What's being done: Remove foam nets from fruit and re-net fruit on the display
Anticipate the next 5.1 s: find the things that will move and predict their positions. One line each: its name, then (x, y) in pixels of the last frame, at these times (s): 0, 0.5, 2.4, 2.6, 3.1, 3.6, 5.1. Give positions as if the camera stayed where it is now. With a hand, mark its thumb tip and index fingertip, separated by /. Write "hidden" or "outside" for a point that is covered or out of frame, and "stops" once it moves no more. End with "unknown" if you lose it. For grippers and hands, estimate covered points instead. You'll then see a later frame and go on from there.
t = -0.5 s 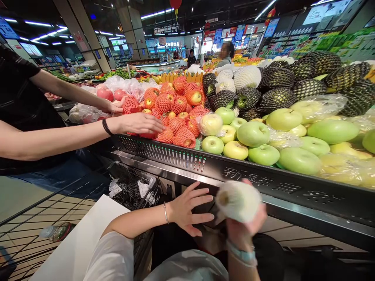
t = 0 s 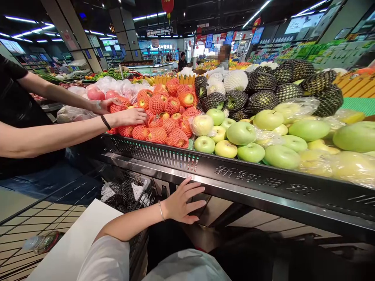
left hand: (197, 223)/(207, 204) (197, 215)/(206, 204) (201, 213)/(206, 207) (168, 177)/(165, 182) unknown

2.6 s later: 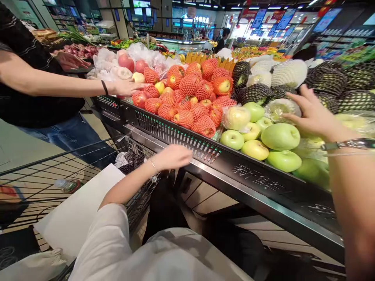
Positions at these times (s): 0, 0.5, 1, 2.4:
right hand: (277, 116)/(288, 95) (319, 157)/(306, 151) (255, 188)/(245, 187) (209, 193)/(208, 185)

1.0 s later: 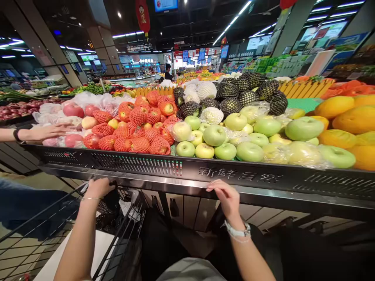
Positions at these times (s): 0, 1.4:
left hand: (116, 184)/(113, 186) (166, 240)/(163, 231)
right hand: (213, 187)/(206, 189) (184, 209)/(182, 201)

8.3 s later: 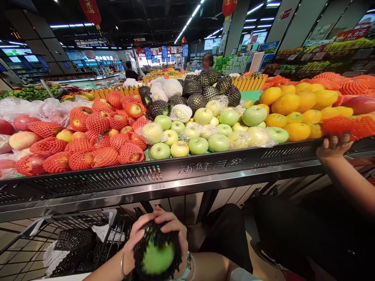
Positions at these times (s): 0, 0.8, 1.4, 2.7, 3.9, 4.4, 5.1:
green mango: (158, 252) (151, 204) (168, 211) (226, 103) (225, 109) stops
black foam net: (157, 250) (151, 206) (168, 212) (225, 102) (225, 109) stops
right hand: (181, 233)/(162, 233) (156, 233)/(165, 199) (163, 229)/(163, 193) (233, 95)/(235, 100) unknown

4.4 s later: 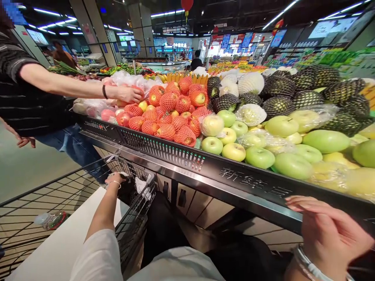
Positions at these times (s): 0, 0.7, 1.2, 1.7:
black foam net: hidden (165, 171) (193, 198) (192, 200)
left hand: (125, 179)/(119, 177) (155, 166)/(158, 163) (182, 185)/(195, 184) (184, 185)/(194, 182)
right hand: (313, 214)/(305, 211) (252, 204)/(243, 197) (208, 208)/(209, 208) (198, 205)/(190, 203)

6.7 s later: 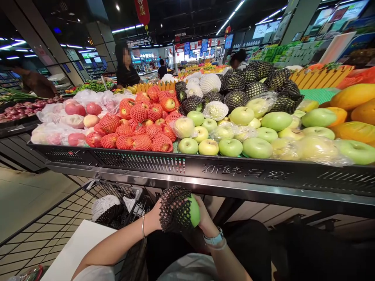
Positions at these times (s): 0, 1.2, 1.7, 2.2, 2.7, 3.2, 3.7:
black foam net: (175, 209) (170, 195) (177, 197) (182, 194) (186, 197) (188, 202) (187, 204)
green mango: (186, 211) (177, 193) (181, 197) (185, 193) (188, 195) (190, 201) (187, 203)
left hand: (180, 215)/(188, 208) (170, 190)/(177, 186) unknown
right hand: (185, 201)/(185, 200) (187, 200)/(188, 203) (196, 198)/(193, 190) (199, 194)/(189, 184) (199, 199)/(197, 186) (200, 199)/(197, 177) (204, 191)/(189, 185)

